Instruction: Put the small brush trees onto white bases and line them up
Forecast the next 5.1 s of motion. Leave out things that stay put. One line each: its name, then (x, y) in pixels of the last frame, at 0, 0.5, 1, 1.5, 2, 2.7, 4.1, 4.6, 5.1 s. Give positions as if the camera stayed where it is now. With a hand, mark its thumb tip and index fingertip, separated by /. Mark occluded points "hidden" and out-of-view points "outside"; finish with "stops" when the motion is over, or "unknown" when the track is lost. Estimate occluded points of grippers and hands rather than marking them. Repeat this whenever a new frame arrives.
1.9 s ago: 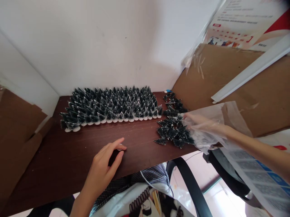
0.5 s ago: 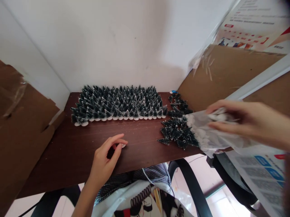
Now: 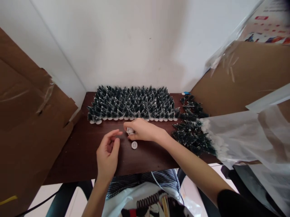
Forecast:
small green brush tree: hidden hidden hidden hidden hidden (181, 130) (155, 136) stops
left hand: (119, 138)/(118, 131) (120, 137)/(118, 131) (123, 138)/(123, 133) (124, 139)/(126, 134) (125, 139)/(127, 136) (124, 139)/(124, 133) stops
right hand: (130, 137)/(126, 132) (135, 137)/(129, 126) (179, 134)/(176, 126) (183, 136)/(178, 128) (183, 135)/(181, 131) (183, 132)/(179, 126) (178, 128)/(178, 119) (199, 121)/(203, 113) (197, 121)/(197, 118)

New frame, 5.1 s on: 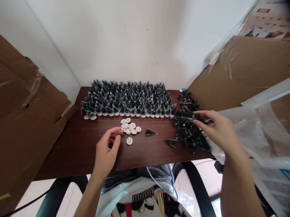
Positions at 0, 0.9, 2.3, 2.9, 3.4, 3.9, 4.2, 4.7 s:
small green brush tree: (150, 132) (150, 132) (126, 119) (135, 115) (132, 119) (129, 123) stops
white round base: (130, 141) (130, 141) (130, 141) (130, 141) (121, 129) stops
left hand: (120, 135)/(120, 129) (120, 135)/(121, 130) (123, 146)/(133, 141) (130, 143)/(136, 140) (123, 131)/(117, 126) (122, 130)/(117, 127) (121, 130)/(116, 127) (124, 131)/(119, 128)
right hand: (193, 117)/(193, 114) (192, 118)/(191, 111) (130, 121)/(130, 118) (136, 117)/(136, 113) (134, 119)/(133, 115) (131, 122)/(131, 119) stops

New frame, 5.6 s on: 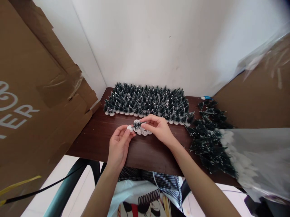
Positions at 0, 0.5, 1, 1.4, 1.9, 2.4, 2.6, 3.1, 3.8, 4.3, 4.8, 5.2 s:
small green brush tree: (138, 125) (137, 127) (138, 126) (139, 126) (139, 127) (138, 128) (138, 128) (138, 127) (137, 128) (129, 128) (118, 117) (116, 117)
white round base: (130, 128) (128, 129) (130, 129) (133, 131) (134, 131) (134, 131) (134, 131) (133, 131) (133, 134) (128, 133) (117, 121) (117, 120)
left hand: (131, 129)/(128, 126) (129, 129)/(127, 126) (132, 131)/(129, 128) (135, 132)/(132, 130) (136, 133)/(132, 131) (136, 133)/(132, 132) (136, 133)/(132, 132) (136, 133)/(132, 130) (137, 137)/(129, 120) (130, 134)/(128, 124) (118, 122)/(117, 115) (117, 121)/(114, 114)
right hand: (140, 126)/(140, 123) (139, 128)/(138, 124) (141, 127)/(139, 124) (141, 127)/(142, 120) (140, 127)/(142, 122) (139, 128)/(143, 124) (139, 128)/(143, 124) (139, 128)/(142, 123) (141, 123)/(137, 121) (140, 128)/(138, 117) (139, 127)/(138, 120) (139, 127)/(137, 122)

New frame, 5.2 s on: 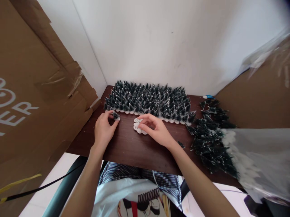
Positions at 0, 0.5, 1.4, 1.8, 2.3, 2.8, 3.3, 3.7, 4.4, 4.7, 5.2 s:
small green brush tree: (181, 145) (181, 145) (181, 145) (181, 145) (181, 145) (179, 137) (176, 127) (173, 116) (145, 114) stops
left hand: (117, 119)/(114, 112) (115, 117)/(104, 110) (117, 115)/(101, 102) (116, 115)/(101, 103) (113, 115)/(98, 101) (181, 145)/(184, 141) (185, 143)/(189, 145) (178, 118)/(179, 108) (140, 113)/(138, 107) (110, 114)/(131, 131) (121, 126)/(127, 139)
right hand: (139, 126)/(137, 120) (139, 126)/(137, 121) (139, 127)/(136, 124) (139, 127)/(136, 125) (147, 119)/(145, 118) (143, 124)/(141, 124) (142, 123)/(140, 125) unknown

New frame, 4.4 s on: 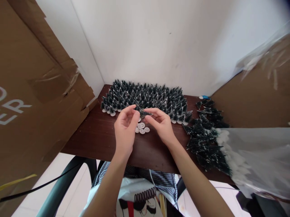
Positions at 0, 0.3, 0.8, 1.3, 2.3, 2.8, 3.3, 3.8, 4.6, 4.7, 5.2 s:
left hand: (138, 112)/(135, 107) (107, 113)/(128, 130) (118, 125)/(125, 138) (125, 117)/(126, 113) (123, 118)/(123, 114) (110, 112)/(119, 130) (121, 118)/(118, 116) (125, 127)/(124, 117) (129, 123)/(140, 122) (129, 123)/(139, 122) (132, 122)/(135, 118)

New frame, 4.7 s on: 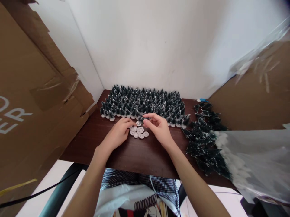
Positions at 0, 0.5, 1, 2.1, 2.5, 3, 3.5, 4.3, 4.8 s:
small green brush tree: (142, 119) (141, 119) (140, 123) (139, 123) (138, 124) (138, 126) (135, 128) (122, 119) (119, 122)
white round base: (131, 125) (129, 125) (130, 124) (131, 124) (133, 125) (134, 131) (135, 134) (122, 123) (122, 124)
left hand: (128, 128)/(138, 126) (131, 127)/(134, 122) (133, 125)/(131, 121) (134, 126)/(133, 121) (136, 127)/(134, 119) (137, 133)/(134, 114) (137, 136)/(139, 118) (123, 124)/(124, 111) (123, 123)/(121, 113)
right hand: (143, 120)/(142, 117) (143, 121)/(141, 118) (141, 122)/(139, 119) (141, 123)/(139, 121) (141, 123)/(138, 121) (139, 126)/(137, 122) (137, 128)/(134, 124) (135, 132)/(132, 130) (135, 132)/(131, 132)

